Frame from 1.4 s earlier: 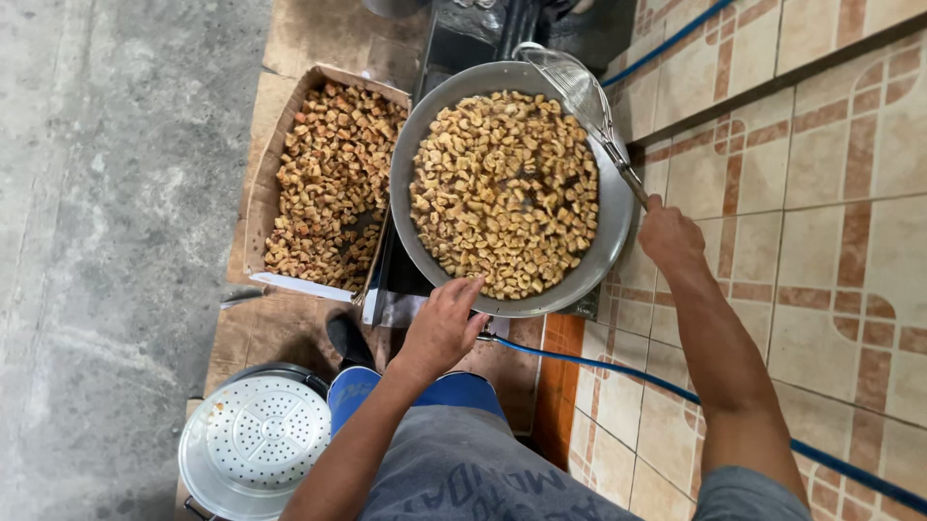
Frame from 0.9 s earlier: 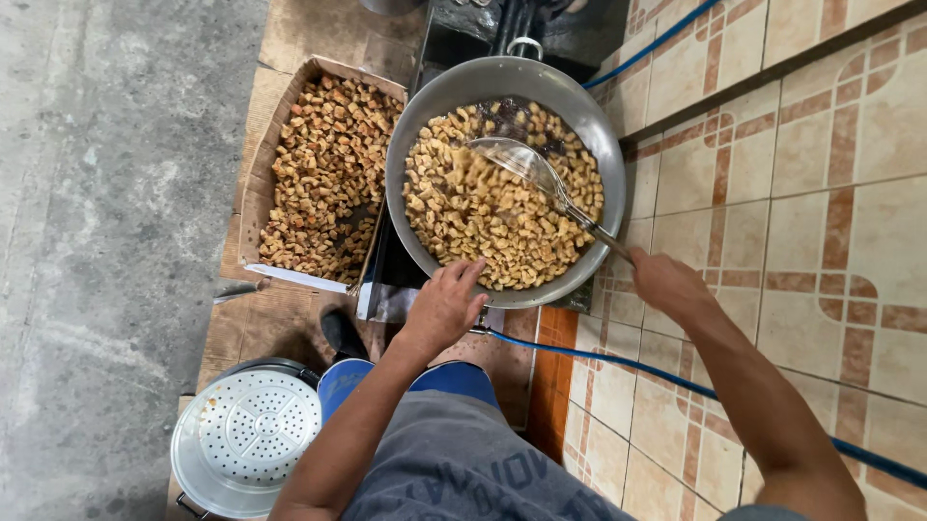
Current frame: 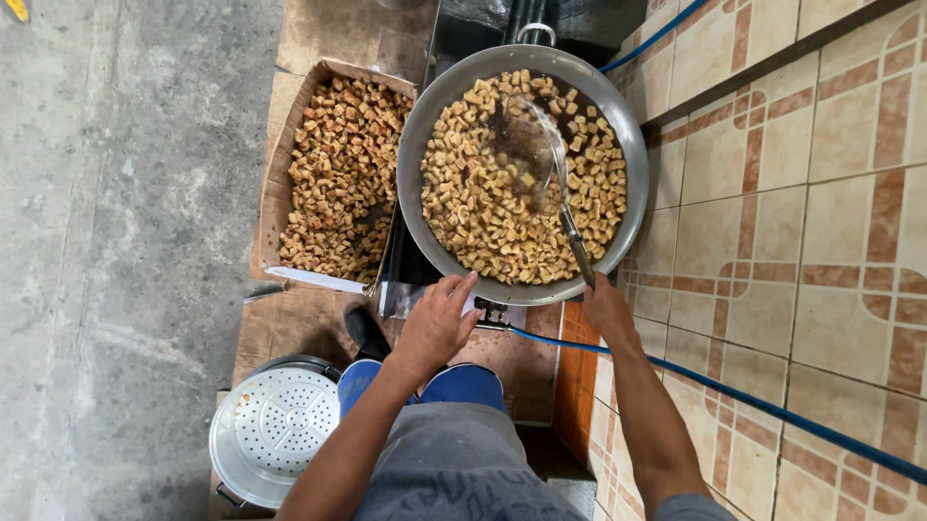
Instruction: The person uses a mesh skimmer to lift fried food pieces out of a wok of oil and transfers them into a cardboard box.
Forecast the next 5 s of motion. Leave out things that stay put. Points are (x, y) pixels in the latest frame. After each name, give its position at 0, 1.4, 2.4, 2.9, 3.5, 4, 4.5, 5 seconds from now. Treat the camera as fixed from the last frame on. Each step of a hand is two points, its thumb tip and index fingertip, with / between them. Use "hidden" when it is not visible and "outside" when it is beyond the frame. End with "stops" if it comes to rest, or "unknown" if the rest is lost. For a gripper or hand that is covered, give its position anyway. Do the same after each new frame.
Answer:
wire mesh skimmer with dark handle: (559, 191) (519, 190) (558, 252) (490, 232) (473, 178) (480, 227) (468, 269) (437, 205)
left hand: (478, 315)/(472, 274) (377, 237)/(394, 198) (361, 254)/(380, 217) (307, 197)/(340, 171) (273, 151)/(310, 129) (277, 174)/(314, 149) (275, 130)/(317, 113) (274, 43)/(319, 45)
right hand: (587, 286)/(595, 276) (468, 284)/(486, 274) (471, 333)/(497, 335) (419, 250)/(415, 255) (395, 225)/(403, 228) (409, 261)/(420, 268) (363, 274)/(382, 289) (360, 183)/(360, 188)

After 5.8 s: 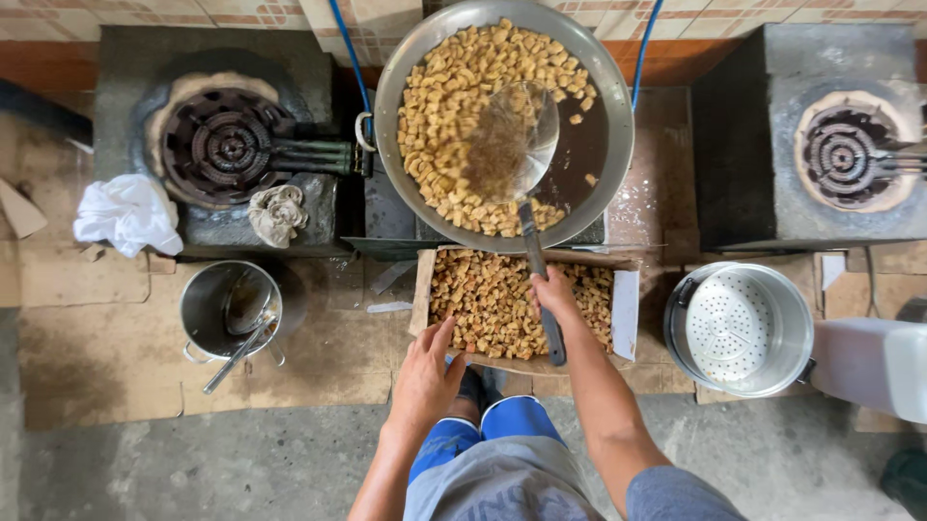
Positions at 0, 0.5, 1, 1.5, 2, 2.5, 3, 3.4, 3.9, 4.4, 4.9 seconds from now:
wire mesh skimmer with dark handle: (523, 191) (565, 189) (505, 257) (480, 223) (458, 222) (517, 192) (563, 180) (500, 196) (468, 218) (518, 226) (486, 248)
left hand: (462, 358)/(449, 317) (464, 345)/(454, 303) (363, 324)/(371, 278) (306, 284)/(319, 240) (324, 279)/(335, 238) (353, 260)/(364, 219) (359, 235)/(372, 195) (348, 228)/(364, 189) (317, 229)/(335, 192) (325, 241)/(347, 205) (322, 239)/(343, 205)
right hand: (531, 273)/(532, 276) (565, 304)/(582, 285) (441, 310)/(449, 311) (422, 300)/(440, 293) (417, 308)/(419, 311) (480, 307)/(505, 295) (546, 258)/(557, 250) (488, 311)/(502, 305) (435, 298)/(439, 300) (456, 315)/(487, 307) (411, 293)/(413, 295)

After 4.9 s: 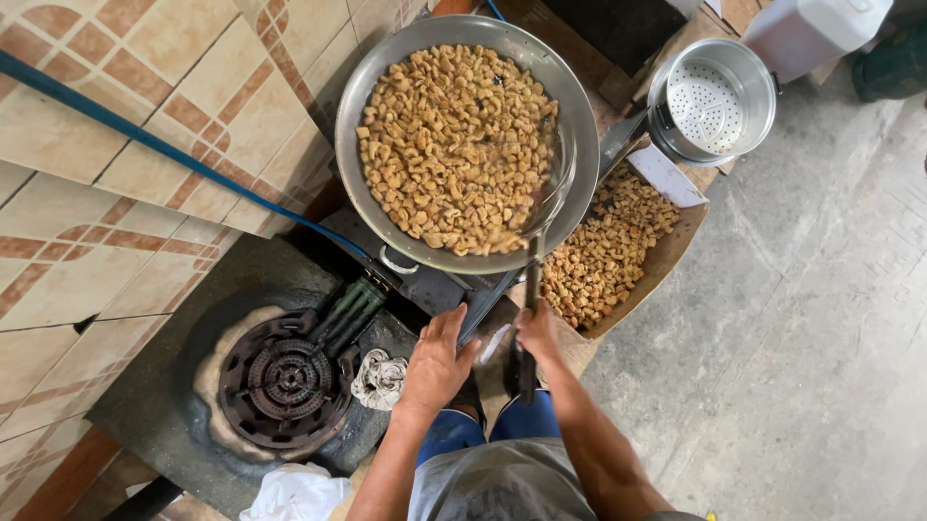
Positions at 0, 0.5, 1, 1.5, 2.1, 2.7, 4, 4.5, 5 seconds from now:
wire mesh skimmer with dark handle: (539, 224) (512, 217) (494, 247) (568, 229) (555, 248) (577, 204) (583, 185) (588, 170) (589, 164)
left hand: (476, 344)/(461, 305) (478, 344)/(465, 305) (490, 351)/(473, 314) (569, 346)/(555, 316) (610, 340)/(610, 317) (577, 278)/(562, 261) (617, 288)/(600, 273) (663, 252)/(641, 243) (673, 247)/(645, 238)
right hand: (522, 310)/(523, 310) (542, 336)/(543, 313) (531, 338)/(528, 337) (601, 322)/(602, 328) (617, 329)/(614, 320) (647, 279)/(651, 267) (662, 241)/(659, 225) (674, 209)/(666, 195) (677, 197)/(667, 186)

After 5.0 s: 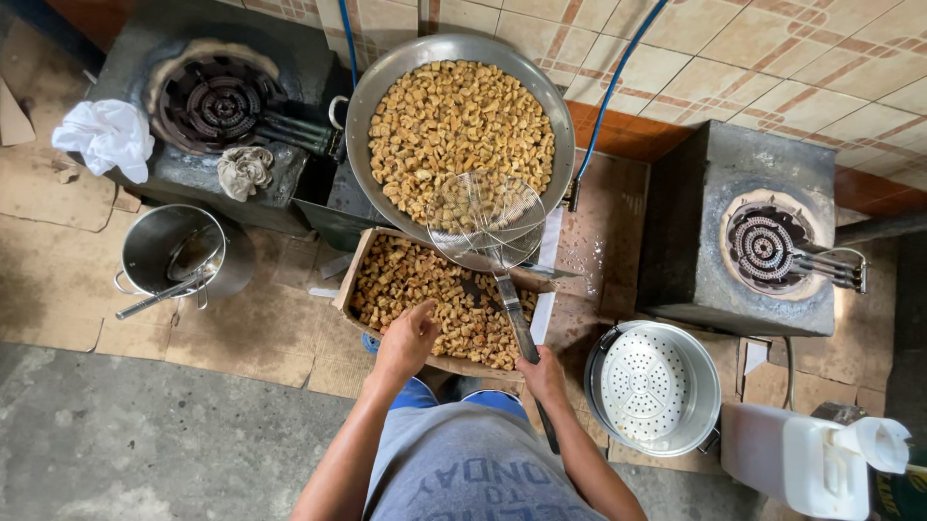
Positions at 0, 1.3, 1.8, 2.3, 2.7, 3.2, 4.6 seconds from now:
wire mesh skimmer with dark handle: (498, 263) (493, 266) (514, 253) (531, 238) (528, 245) (542, 231) (562, 200)
left hand: (435, 326)/(432, 301) (418, 329)/(416, 302) (485, 323)/(478, 299) (498, 329)/(484, 308) (486, 325)/(473, 300) (510, 308)/(500, 286) (563, 297)/(542, 282)
right hand: (520, 360)/(530, 353) (505, 361)/(522, 351) (550, 343)/(562, 329) (572, 333)/(578, 325) (561, 337)/(574, 320) (585, 316)/(595, 298) (620, 264)/(622, 258)

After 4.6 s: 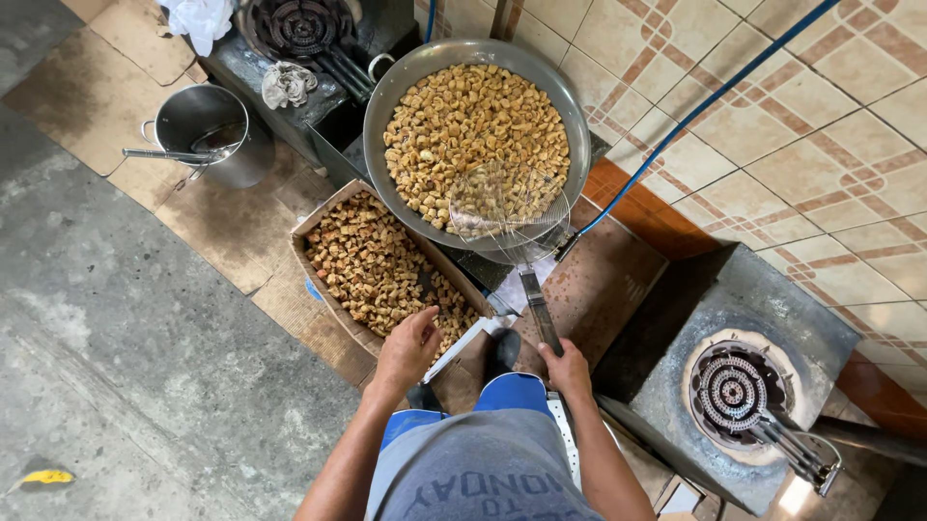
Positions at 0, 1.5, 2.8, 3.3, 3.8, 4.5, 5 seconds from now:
wire mesh skimmer with dark handle: (521, 258) (530, 255) (547, 248) (579, 208) (558, 180) (506, 140) (478, 158)
left hand: (439, 332)/(433, 310) (465, 321)/(452, 303) (498, 306)/(484, 286) (511, 296)/(495, 280) (507, 301)/(492, 285) (475, 310)/(458, 296) (462, 303)/(446, 287)
right hand: (541, 344)/(551, 342) (571, 328)/(584, 316) (588, 325)/(595, 304) (615, 287)/(623, 270) (593, 239)/(597, 232) (543, 190)/(548, 182) (525, 201)/(526, 186)

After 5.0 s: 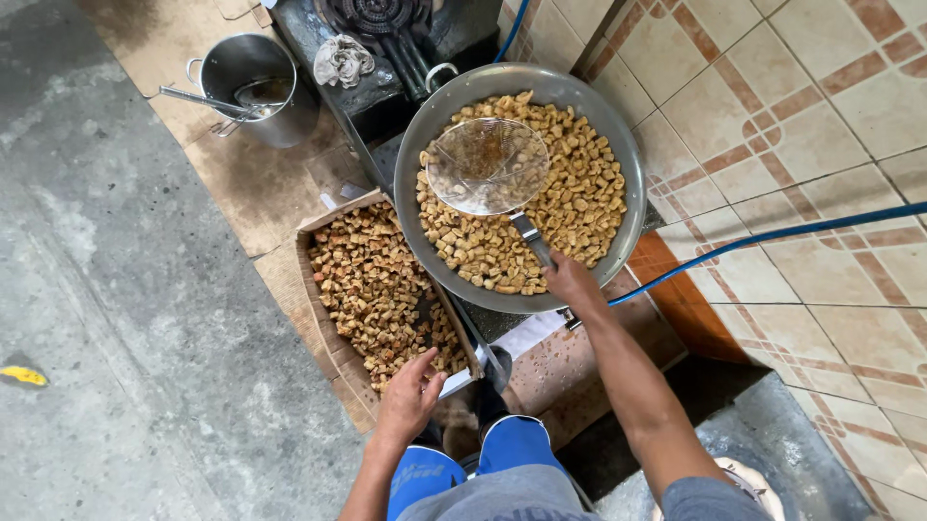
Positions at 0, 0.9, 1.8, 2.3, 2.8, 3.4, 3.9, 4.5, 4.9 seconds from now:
wire mesh skimmer with dark handle: (511, 208) (511, 234) (540, 269) (570, 273) (604, 290) (607, 235) (569, 193) (526, 209) (522, 242)
left hand: (444, 376)/(433, 350) (462, 358)/(452, 324) (478, 374)/(467, 347) (508, 367)/(498, 337) (521, 362)/(510, 333) (524, 355)/(512, 326) (501, 360)/(490, 335) (475, 363)/(465, 332) (473, 368)/(463, 336)
right hand: (546, 270)/(553, 252) (546, 294)/(552, 271) (590, 332)/(595, 308) (620, 333)/(623, 310) (659, 368)/(666, 345) (633, 312)/(641, 298) (593, 265)/(599, 252) (560, 269)/(566, 247) (562, 307)/(568, 287)

